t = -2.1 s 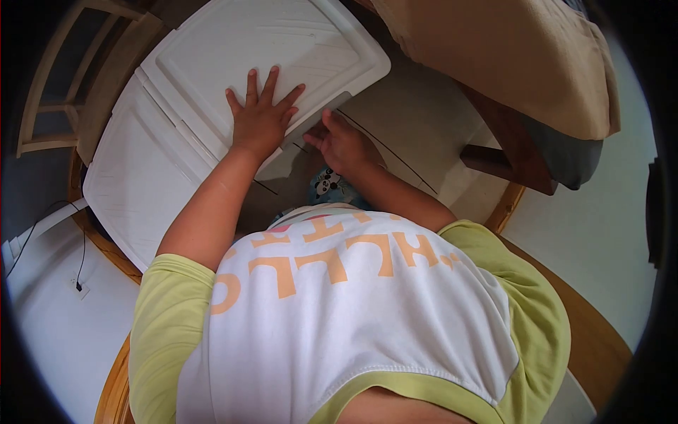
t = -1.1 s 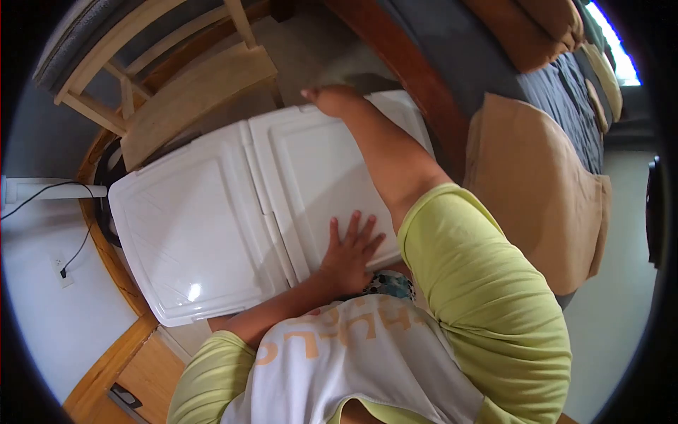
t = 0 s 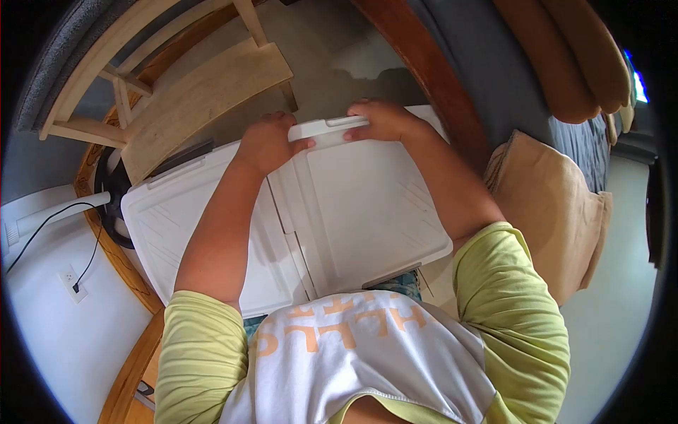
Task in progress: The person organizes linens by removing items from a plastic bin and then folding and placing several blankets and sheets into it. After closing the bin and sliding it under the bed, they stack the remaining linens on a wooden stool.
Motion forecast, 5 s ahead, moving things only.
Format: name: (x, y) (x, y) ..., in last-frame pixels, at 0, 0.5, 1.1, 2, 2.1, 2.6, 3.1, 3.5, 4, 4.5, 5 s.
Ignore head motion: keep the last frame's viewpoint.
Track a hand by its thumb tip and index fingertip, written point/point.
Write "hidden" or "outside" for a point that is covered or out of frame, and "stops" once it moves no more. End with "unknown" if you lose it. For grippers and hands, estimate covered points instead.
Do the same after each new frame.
white plastic storage bin with lid: (291, 217) (293, 214) (286, 214) (289, 220) (288, 220) (290, 225) (277, 227) (262, 231) (262, 232) (254, 238) (257, 245)
left hand: (311, 145)/(292, 129) (314, 137)/(299, 126) (317, 127)/(301, 126) (320, 143)/(303, 124) (320, 143)/(305, 124) (305, 146)/(295, 116) (143, 233)/(132, 229) (136, 231)/(130, 228) (136, 220)/(137, 223) (136, 225)/(136, 226) (140, 237)/(139, 236)
right hand: (348, 134)/(353, 120) (341, 137)/(347, 124) (332, 123)/(341, 124) (367, 118)/(368, 117) (365, 113)/(369, 114) (358, 118)/(363, 118) (208, 175)/(210, 140) (174, 195)/(191, 164) (177, 188)/(190, 161) (156, 190)/(175, 168) (161, 200)/(173, 177)

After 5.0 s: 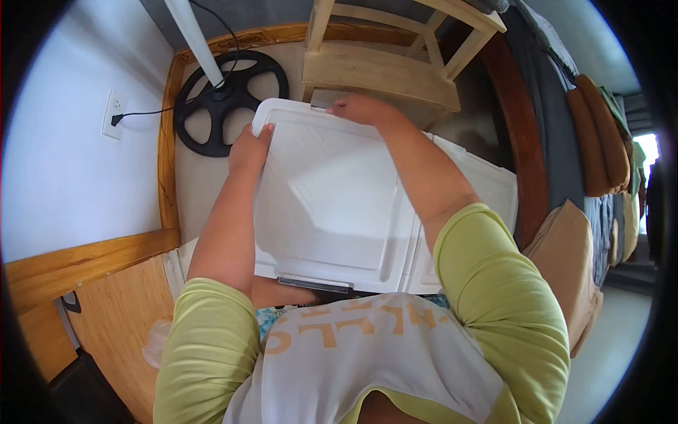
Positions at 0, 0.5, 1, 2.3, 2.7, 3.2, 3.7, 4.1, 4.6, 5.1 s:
white plastic storage bin with lid: (383, 204) (382, 203) (379, 197) (386, 200) (386, 200) (386, 200) (386, 200) (386, 200) (386, 200) (412, 206)
right hand: (326, 111)/(335, 107) (332, 116)/(336, 108) (339, 108)/(344, 115) (340, 111)/(353, 112) (336, 119)/(344, 104) (335, 122)/(333, 107) (321, 246)/(307, 225) (322, 261)/(306, 244) (330, 275)/(309, 252) (367, 282)/(342, 264)

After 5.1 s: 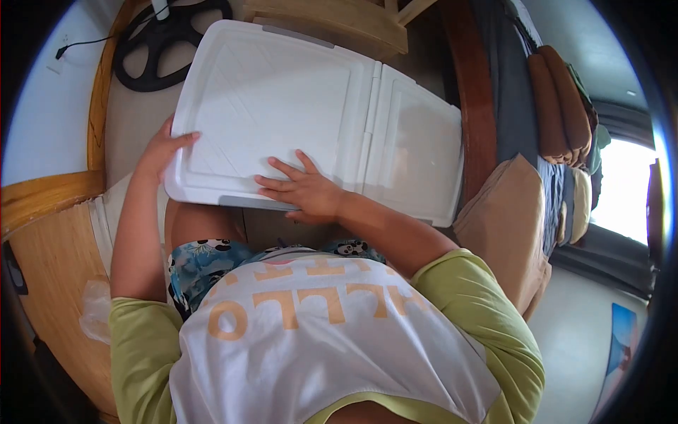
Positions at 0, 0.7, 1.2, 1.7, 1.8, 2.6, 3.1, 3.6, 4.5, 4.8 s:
white plastic storage bin with lid: (344, 132) (388, 118) (413, 118) (424, 101) (421, 88) hidden hidden hidden (499, 74) (499, 74)
tan fleece blanket: (506, 228) (506, 228) (506, 228) (506, 228) (506, 228) (506, 228) (513, 254) (464, 227) (61, 230) (104, 219)
left hand: (199, 138)/(189, 119) (292, 194)/(284, 183) (376, 186)/(373, 183) (435, 132)/(431, 133) (444, 122)/(440, 123) (435, 146)/(433, 147) (497, 249)/(491, 239) (354, 188)/(354, 74) (111, 285)/(83, 211) (98, 266)/(89, 192)
right hand: (290, 214)/(262, 190) (399, 203)/(376, 203) (387, 209)/(408, 212) (372, 208)/(400, 226) (372, 208)/(400, 225) (375, 206)/(398, 225) (401, 227)/(404, 234) (513, 322)/(510, 295) (204, 227)/(142, 198) (330, 95)/(315, 80)

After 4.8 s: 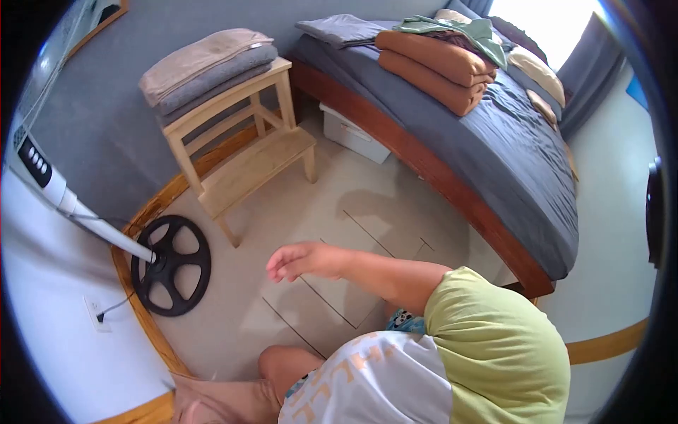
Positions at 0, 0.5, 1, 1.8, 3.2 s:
tan fleece blanket: (220, 403) hidden hidden outside hidden
stack of folded rust blankets and green sheet: (440, 64) (440, 64) (454, 66) outside (218, 39)
folded lavender-gray sheet: (339, 30) (339, 30) (339, 30) (339, 30) outside
left hand: (233, 423)/(202, 393) (496, 54)/(477, 18) (477, 70)/(468, 41) outside (228, 6)/outside
right hand: (285, 271)/(272, 268) (511, 101)/(503, 105) (490, 98)/(476, 100) outside outside

